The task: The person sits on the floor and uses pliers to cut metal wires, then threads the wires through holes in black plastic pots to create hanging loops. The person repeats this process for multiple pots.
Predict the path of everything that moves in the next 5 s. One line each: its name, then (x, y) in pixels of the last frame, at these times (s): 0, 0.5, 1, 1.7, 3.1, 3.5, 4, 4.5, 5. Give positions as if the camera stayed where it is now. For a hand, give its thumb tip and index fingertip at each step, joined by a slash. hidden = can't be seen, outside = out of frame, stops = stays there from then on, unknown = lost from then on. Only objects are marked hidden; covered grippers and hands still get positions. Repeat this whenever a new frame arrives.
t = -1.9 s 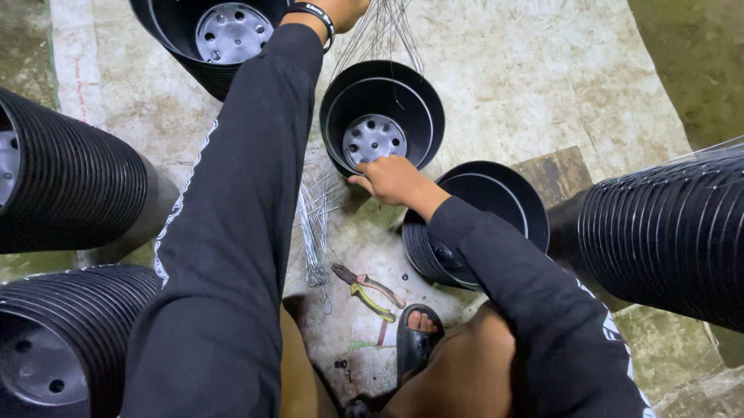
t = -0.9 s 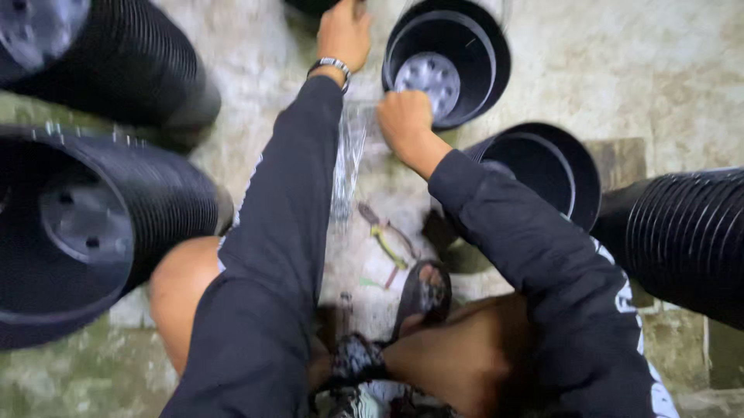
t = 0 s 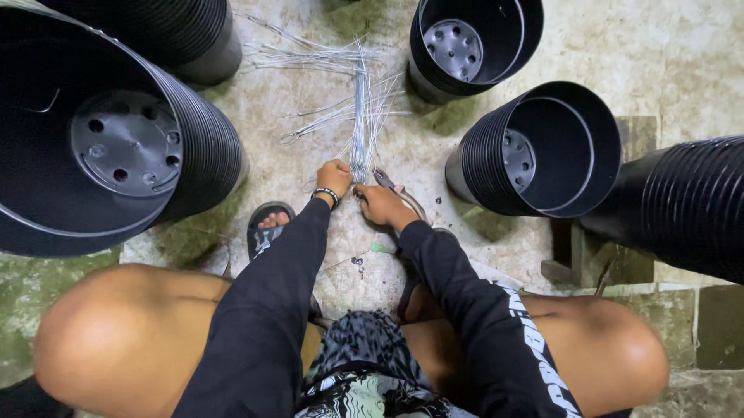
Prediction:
thin metal wire hanger: hidden hidden hidden hidden (360, 187) (358, 154) (358, 51) (336, 72) (312, 56)
left hand: (355, 169)/(352, 164) (352, 180)/(345, 176) (349, 195)/(340, 192) (343, 204)/(337, 202) (354, 296)/(346, 286) (313, 191)/(309, 193) (358, 162)/(364, 139) (345, 83)/(334, 88) (325, 60)/(317, 66)
right hand: (359, 201)/(350, 189) (358, 204)/(346, 181) (351, 200)/(341, 180) (343, 200)/(328, 177) (340, 164)/(348, 173) (352, 131)/(355, 145) (360, 94)/(346, 102) (343, 105)/(334, 106) (334, 117)/(339, 95)

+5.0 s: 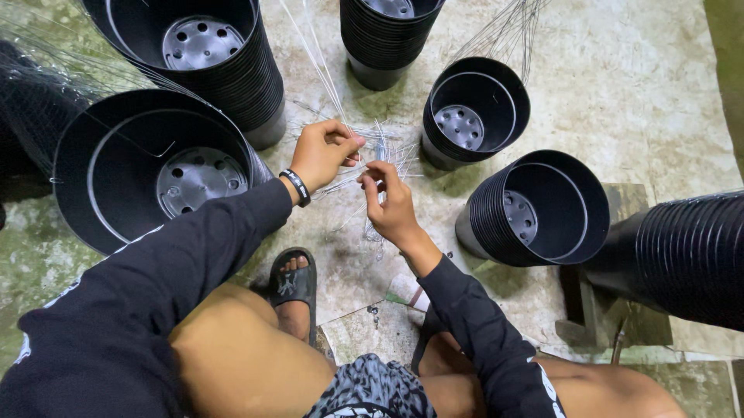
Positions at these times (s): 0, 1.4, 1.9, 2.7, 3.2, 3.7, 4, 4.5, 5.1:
thin metal wire hanger: (352, 137) (326, 117) (309, 112) (306, 118) (306, 124) (315, 114) (303, 114) (389, 168) (415, 174)
left hand: (361, 140)/(355, 144) (312, 76)/(305, 83) (276, 47)/(270, 53) (259, 29)/(254, 35) (263, 33)/(257, 38) (289, 45)/(281, 49) (298, 55)/(293, 56) (396, 166)/(392, 160) (408, 178)/(405, 173)
right hand: (365, 178)/(370, 164) (362, 198)/(381, 182) (392, 206)/(407, 195) (372, 234)/(383, 227) (359, 252)/(370, 240) (362, 254)/(373, 235) (361, 262)/(364, 241) (403, 172)/(403, 156) (423, 172)/(428, 170)

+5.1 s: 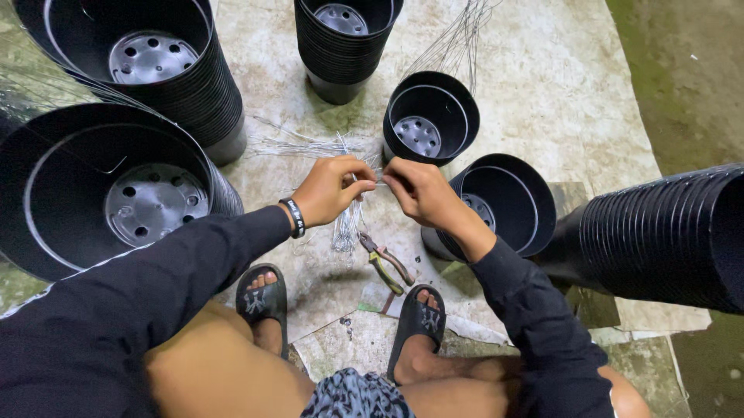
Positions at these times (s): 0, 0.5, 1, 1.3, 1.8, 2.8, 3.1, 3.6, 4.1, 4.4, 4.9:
thin metal wire hanger: (378, 182) (383, 185) (394, 221) (391, 227) (388, 223) (378, 214) (375, 211) (376, 224) (378, 228) (369, 222) (347, 198)
left hand: (371, 186)/(368, 182) (372, 189)/(368, 189) (385, 220)/(382, 220) (385, 226)/(380, 226) (382, 223)/(378, 225) (373, 215)/(372, 215) (368, 212)/(359, 217) (347, 254)/(339, 256) (362, 252)/(358, 251) (339, 236)/(340, 231) (331, 178)/(330, 168)
right hand: (385, 180)/(390, 178) (395, 185)/(401, 189) (395, 206)/(394, 231) (394, 222)/(393, 238) (390, 225)/(400, 238) (379, 219)/(384, 217) (384, 211)/(388, 213) (398, 211)/(406, 211) (389, 216)/(393, 213) (387, 220)/(392, 215) (361, 232)/(370, 246)

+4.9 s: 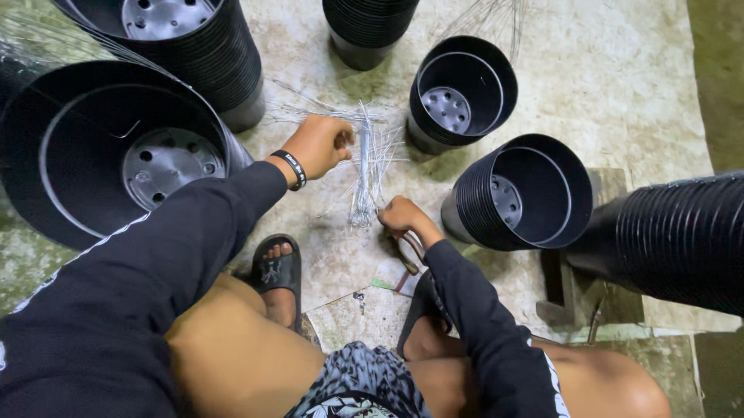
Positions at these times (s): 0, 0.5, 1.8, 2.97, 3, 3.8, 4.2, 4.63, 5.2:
thin metal wire hanger: (365, 174) (361, 157) (379, 164) (378, 162) (378, 162) (385, 164) (382, 166) (390, 162) (402, 166)
left hand: (350, 153)/(349, 142) (351, 131)/(348, 110) (377, 159)/(372, 159) (376, 160)/(370, 158) (376, 159)/(370, 158) (383, 160)/(380, 152) (377, 156)/(369, 153) (387, 171)/(383, 166) (399, 172)/(396, 169)
right hand: (377, 210)/(386, 225) (369, 213)/(394, 209) (382, 165)/(378, 163) (380, 167)/(380, 164) (380, 167)/(380, 165) (384, 175)/(384, 174) (384, 179)/(385, 180) (392, 163)/(391, 149) (403, 162)/(404, 160)

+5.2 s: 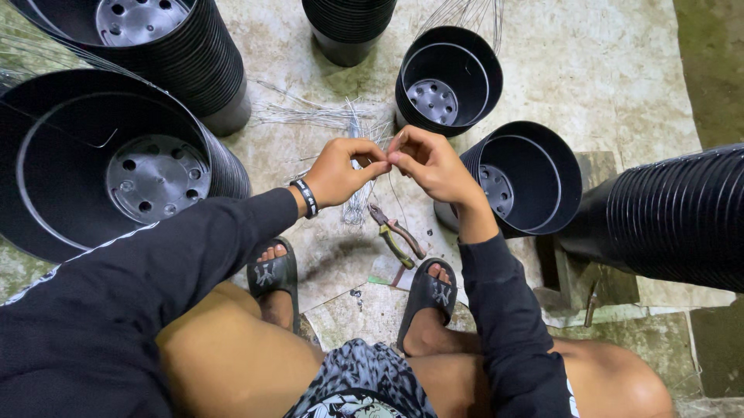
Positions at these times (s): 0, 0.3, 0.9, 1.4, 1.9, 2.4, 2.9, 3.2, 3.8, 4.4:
thin metal wire hanger: (388, 160) (389, 160) (388, 154) (383, 149) (342, 108) (336, 108) (376, 129) (388, 142) (446, 105) (438, 83)
left hand: (386, 167)/(383, 163) (389, 167)/(387, 167) (389, 160)/(382, 160) (378, 139)/(377, 141) (319, 63)/(318, 65) (304, 56)/(301, 63) (366, 120)/(370, 115) (382, 139)/(377, 131) (358, 145)/(345, 172) (339, 123)/(326, 131)
right hand: (389, 156)/(391, 153) (392, 155)/(393, 157) (388, 147)/(390, 148) (384, 155)/(382, 154) (397, 187)/(394, 180) (399, 195)/(404, 193) (391, 156)/(388, 136) (401, 131)/(398, 132) (551, 65)/(545, 74) (541, 61)/(530, 70)

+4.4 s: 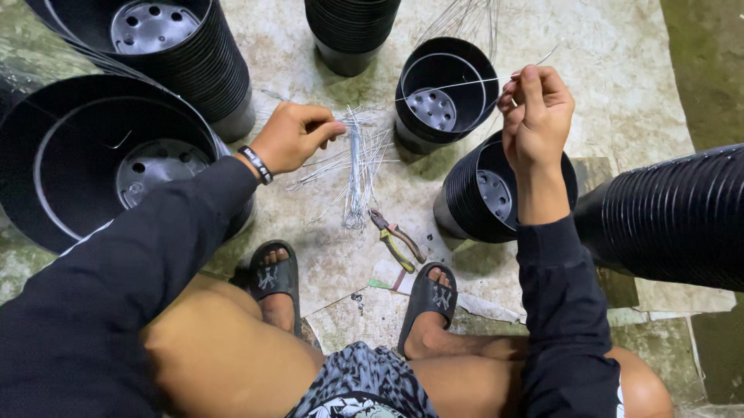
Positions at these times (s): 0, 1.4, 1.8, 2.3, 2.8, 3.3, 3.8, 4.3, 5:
black plastic pot: (502, 186) (502, 186) (502, 186) (502, 186) (525, 187) (527, 188) (563, 175) (467, 258) (446, 238)
thin metal wire hanger: (436, 89) (474, 76) (556, 85) (607, 115) (619, 103) (644, 91) (652, 44) (611, 65) (610, 92)
left hand: (342, 128)/(329, 136) (382, 86)/(374, 105) (467, 94)/(455, 109) (505, 118)/(504, 136) (491, 221)/(498, 220) (499, 221)/(499, 220) (506, 246)/(515, 243) (441, 373)/(472, 352) (405, 159)/(414, 153)
right hand: (533, 69)/(523, 78) (520, 148)/(515, 149) (588, 181)/(577, 184) (602, 191)/(591, 187) (620, 181)/(608, 176) (611, 137)/(600, 137) (647, 100)/(632, 98) (623, 218)/(610, 217) (616, 244)/(609, 242)

